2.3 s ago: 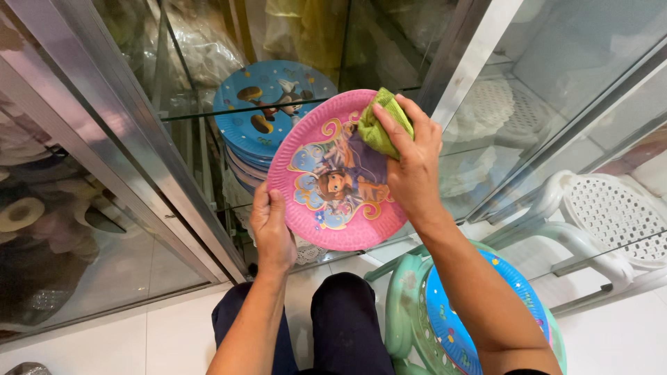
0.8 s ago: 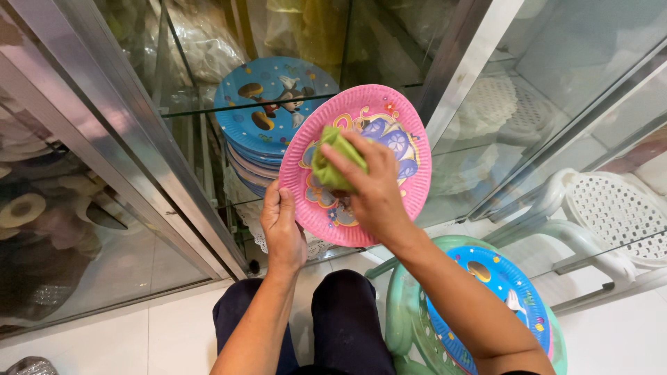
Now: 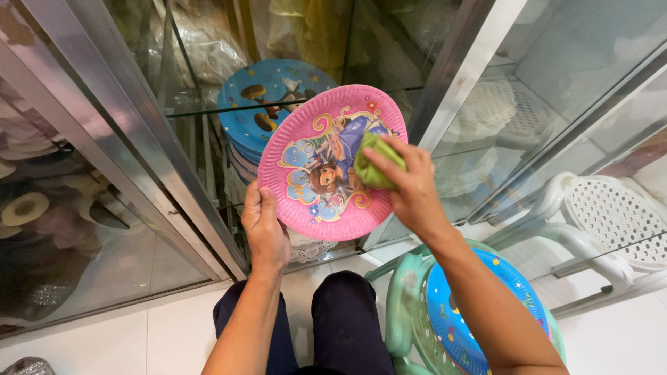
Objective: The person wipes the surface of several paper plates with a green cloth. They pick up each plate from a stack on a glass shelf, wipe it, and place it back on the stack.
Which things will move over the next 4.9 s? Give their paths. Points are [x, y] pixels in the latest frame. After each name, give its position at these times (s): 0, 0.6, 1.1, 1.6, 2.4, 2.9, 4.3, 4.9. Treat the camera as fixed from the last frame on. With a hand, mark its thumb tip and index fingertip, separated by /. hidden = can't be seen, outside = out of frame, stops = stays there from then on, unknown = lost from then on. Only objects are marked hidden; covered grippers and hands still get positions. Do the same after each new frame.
green cloth: [377, 161] [336, 144] [321, 174] [368, 137] [347, 120] [340, 120] [503, 283] [488, 294]
pink princess paper plate: [332, 164] [360, 186] [319, 168] [289, 117] [283, 109] [283, 113] [289, 124] [289, 124]
left hand: [260, 188]/[272, 177] [291, 198]/[302, 186] [256, 175]/[263, 162] [232, 118]/[227, 109] [247, 124]/[223, 99] [251, 131]/[241, 123] [425, 264]/[430, 252] [436, 287]/[434, 272]
right hand: [390, 178]/[366, 151] [348, 159]/[325, 132] [337, 198]/[302, 164] [357, 141]/[362, 105] [338, 127]/[344, 101] [339, 133]/[333, 104] [492, 290]/[506, 255] [481, 304]/[491, 271]

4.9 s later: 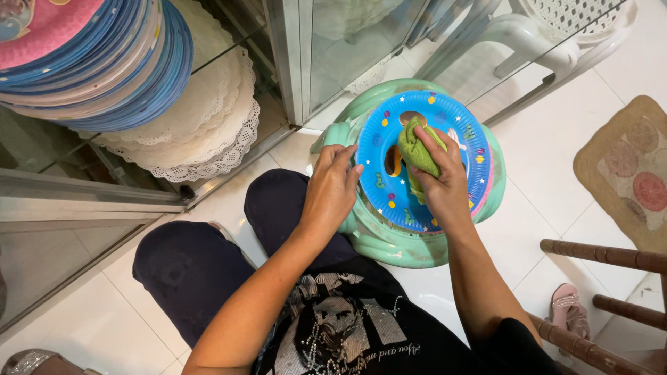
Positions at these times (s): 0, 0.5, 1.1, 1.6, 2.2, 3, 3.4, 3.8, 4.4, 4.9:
green cloth: [419, 153] [419, 154] [421, 152] [411, 142] [354, 86] [201, 141] [231, 5] [105, 74] [191, 122] outside
blue Mickey Mouse paper plate: [424, 160] [424, 160] [435, 161] [428, 151] [318, 85] [192, 58] [188, 66] [194, 62] [145, 54] [183, 74]
left hand: [359, 166]/[355, 148] [362, 167]/[360, 148] [390, 176]/[386, 140] [373, 162]/[374, 135] [248, 131]/[241, 106] [116, 143]/[107, 120] [110, 149]/[103, 122] [106, 149]/[106, 122] [55, 153]/[51, 122] [89, 150]/[88, 121]
right hand: [414, 166]/[419, 125] [413, 165]/[418, 124] [414, 165]/[422, 122] [404, 163]/[405, 119] [373, 105]/[326, 80] [244, 136]/[169, 160] [274, 30]/outside [169, 83]/[45, 79] [236, 114]/[162, 137] outside

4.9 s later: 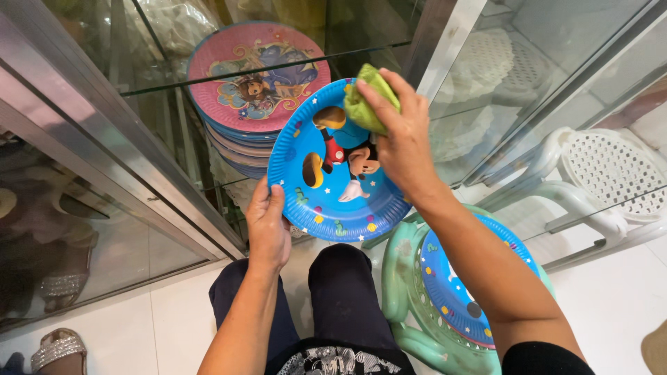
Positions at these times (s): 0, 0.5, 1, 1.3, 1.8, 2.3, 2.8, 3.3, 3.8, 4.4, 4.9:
green cloth: [371, 100] [292, 187] [364, 163] [376, 122] [306, 164] [332, 198] [371, 107] [292, 162] [319, 205] [358, 125] [283, 156]
blue Mickey Mouse paper plate: [342, 159] [327, 150] [314, 148] [325, 152] [331, 155] [316, 149] [331, 161] [328, 163] [311, 152] [315, 161] [321, 175]
left hand: [273, 185]/[279, 169] [253, 180]/[261, 165] [242, 181]/[252, 166] [254, 186]/[261, 168] [259, 184]/[268, 168] [245, 185]/[252, 169] [260, 191]/[268, 176] [257, 191]/[265, 175] [240, 184]/[251, 170] [246, 187]/[253, 172] [246, 176]/[257, 164]
right hand: [382, 118]/[357, 85] [316, 192]/[271, 190] [387, 169]/[348, 163] [396, 140]/[359, 117] [329, 174]/[279, 167] [356, 198]/[315, 203] [383, 125]/[357, 92] [317, 174]/[270, 157] [345, 205]/[301, 209] [379, 144]/[344, 118] [309, 167]/[261, 151]

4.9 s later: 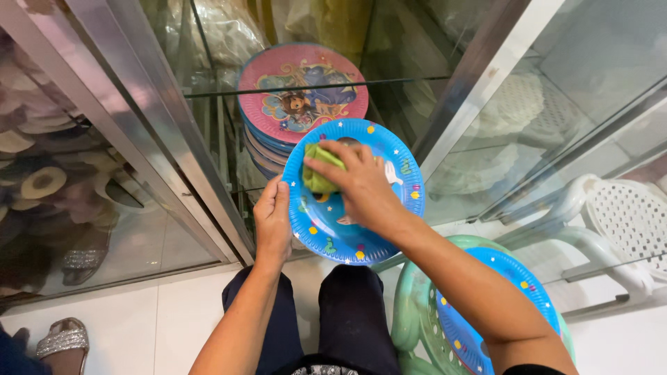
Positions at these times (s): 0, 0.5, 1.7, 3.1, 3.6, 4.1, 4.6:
green cloth: [322, 169] [347, 151] [364, 97] [400, 142] [474, 221] [519, 281] [517, 300]
blue Mickey Mouse paper plate: [353, 192] [309, 129] [299, 91] [305, 96] [313, 120] stops
left hand: [283, 184]/[294, 173] [245, 132]/[252, 123] [252, 91]/[233, 75] [260, 103]/[241, 93] [341, 170]/[331, 149] [440, 268]/[447, 253] [450, 288]/[447, 269]
right hand: [344, 183]/[303, 162] [373, 167]/[333, 146] [374, 117]/[355, 91] [396, 149]/[396, 112] [459, 233]/[467, 193] [511, 297]/[515, 258] [512, 315]/[512, 282]

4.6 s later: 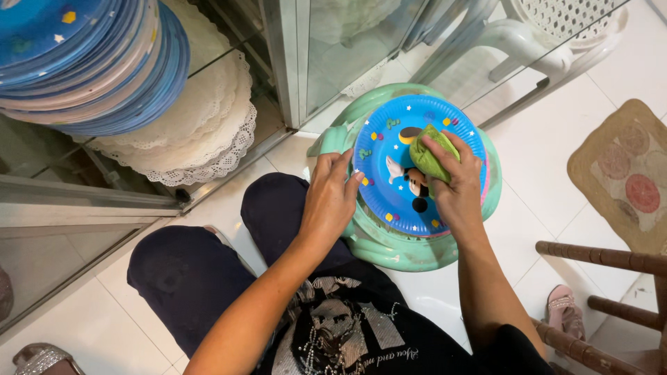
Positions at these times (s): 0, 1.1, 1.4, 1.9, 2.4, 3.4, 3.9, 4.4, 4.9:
green cloth: [434, 154] [426, 158] [426, 158] [425, 157] [424, 157] [421, 158] [422, 158] [380, 135] [280, 106]
blue Mickey Mouse paper plate: [420, 166] [423, 165] [427, 165] [430, 165] [430, 165] [423, 167] [424, 167] [388, 131] [238, 94]
left hand: [359, 174]/[351, 151] [362, 178]/[359, 153] [368, 174]/[368, 148] [376, 178]/[376, 147] [374, 176]/[374, 145] [368, 173]/[372, 134] [391, 164]/[369, 143] [337, 153]/[331, 127] [168, 160]/[158, 135]
right hand: [432, 172]/[424, 137] [423, 173]/[414, 136] [423, 174]/[415, 137] [424, 174]/[415, 135] [425, 174]/[415, 136] [420, 172]/[410, 139] [423, 175]/[412, 140] [378, 152]/[362, 120] [308, 119]/[248, 107]

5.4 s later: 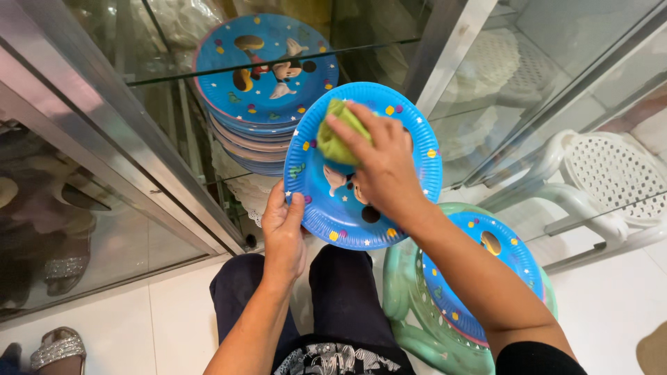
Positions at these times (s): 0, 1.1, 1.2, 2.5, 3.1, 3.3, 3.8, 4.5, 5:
green cloth: [343, 133] [338, 138] [321, 154] [309, 131] [340, 184] [362, 146] [305, 186] [376, 112] [301, 138]
blue Mickey Mouse paper plate: [363, 166] [352, 159] [349, 158] [352, 159] [302, 135] [303, 139] [332, 141] [327, 147] [348, 157]
left hand: [294, 194]/[297, 178] [283, 188]/[289, 173] [281, 187]/[287, 172] [275, 182]/[283, 168] [227, 179]/[236, 162] [228, 182]/[238, 166] [256, 178]/[265, 162] [257, 186]/[266, 171] [274, 186]/[282, 172]
right hand: [356, 148]/[327, 118] [348, 158]/[321, 124] [338, 165]/[300, 146] [331, 143]/[293, 115] [365, 184]/[320, 179] [383, 158]/[344, 138] [330, 191]/[281, 188] [392, 129]/[364, 98] [323, 151]/[284, 125]

